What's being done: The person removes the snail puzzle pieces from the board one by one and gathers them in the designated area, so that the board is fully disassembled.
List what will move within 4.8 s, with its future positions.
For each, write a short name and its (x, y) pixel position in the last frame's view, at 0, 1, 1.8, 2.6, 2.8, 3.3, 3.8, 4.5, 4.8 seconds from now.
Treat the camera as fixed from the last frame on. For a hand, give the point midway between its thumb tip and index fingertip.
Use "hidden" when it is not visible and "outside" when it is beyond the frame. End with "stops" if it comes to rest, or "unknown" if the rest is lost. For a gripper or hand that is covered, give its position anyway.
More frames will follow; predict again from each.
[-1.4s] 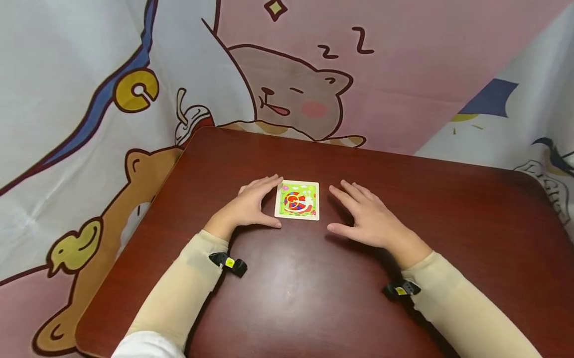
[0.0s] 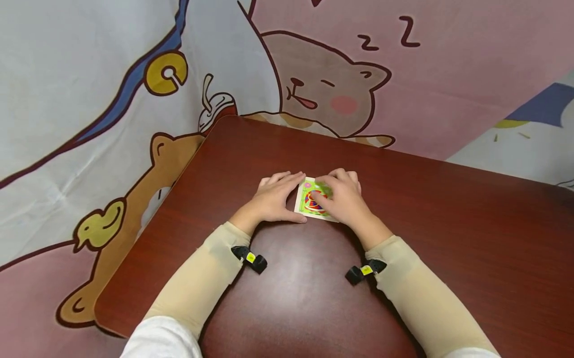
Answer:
green corner puzzle piece with pink spot: (308, 185) (307, 186) (308, 185) (310, 184) (310, 184) (311, 185) (314, 186) (346, 188) (359, 189)
right hand: (320, 188) (316, 186) (317, 184) (318, 185) (318, 185) (317, 186) (321, 186) (355, 188) (368, 192)

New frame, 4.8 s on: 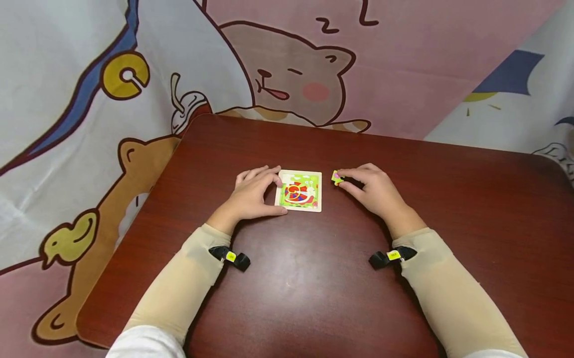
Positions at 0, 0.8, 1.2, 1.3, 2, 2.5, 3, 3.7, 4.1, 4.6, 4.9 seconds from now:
right hand: (345, 180) (350, 180) (349, 179) (345, 179) (307, 184) stops

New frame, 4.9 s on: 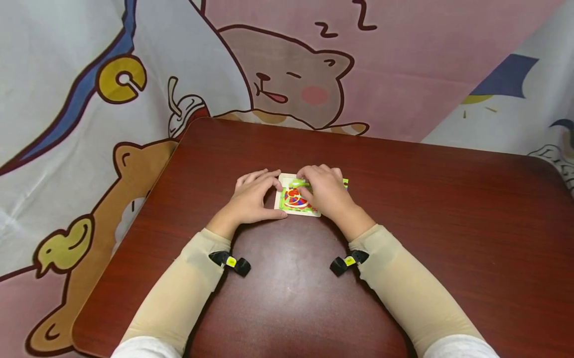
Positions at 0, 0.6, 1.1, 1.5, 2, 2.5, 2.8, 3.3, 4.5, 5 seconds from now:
green edge puzzle piece with red patch: (298, 183) (296, 185) (303, 183) (329, 186) (363, 183) (359, 185) (358, 185) (358, 185) (365, 186) (365, 186)
right hand: (304, 184) (298, 188) (305, 184) (338, 182) (374, 177) (369, 180) (368, 181) (367, 178) (323, 186) (321, 186)

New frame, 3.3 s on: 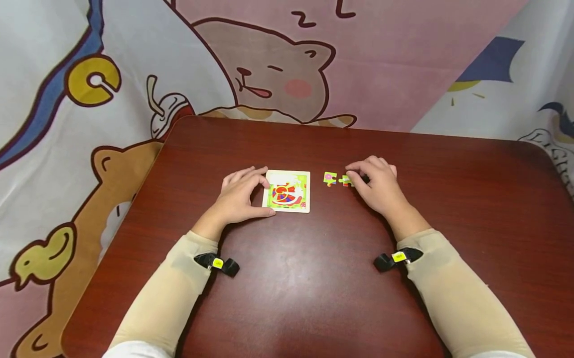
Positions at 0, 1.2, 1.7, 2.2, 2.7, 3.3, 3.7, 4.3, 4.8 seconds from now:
right hand: (354, 172) (310, 182) stops

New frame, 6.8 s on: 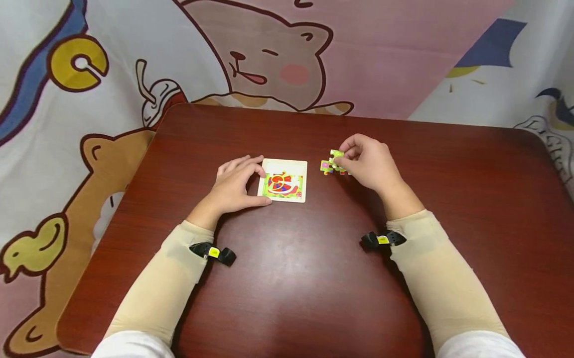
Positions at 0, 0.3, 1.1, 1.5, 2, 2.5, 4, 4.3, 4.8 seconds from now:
green and white corner puzzle piece: (336, 157) (362, 163) (371, 170) stops
right hand: (346, 157) (372, 161) (382, 167) (382, 168) (377, 162) (321, 164) (280, 179) stops

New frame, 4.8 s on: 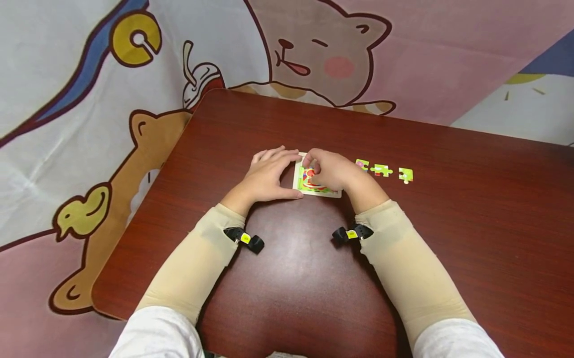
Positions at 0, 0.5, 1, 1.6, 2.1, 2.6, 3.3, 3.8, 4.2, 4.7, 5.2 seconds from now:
green edge puzzle piece with orange snail shell part: (307, 174) (306, 174) (307, 175) (307, 174) (330, 171) (349, 178) (359, 180) (358, 183) (361, 181) hidden hidden
right hand: (315, 173) (316, 174) (318, 173) (317, 172) (340, 168) (363, 171) (374, 175) (373, 182) (356, 182) (326, 175) (323, 172)

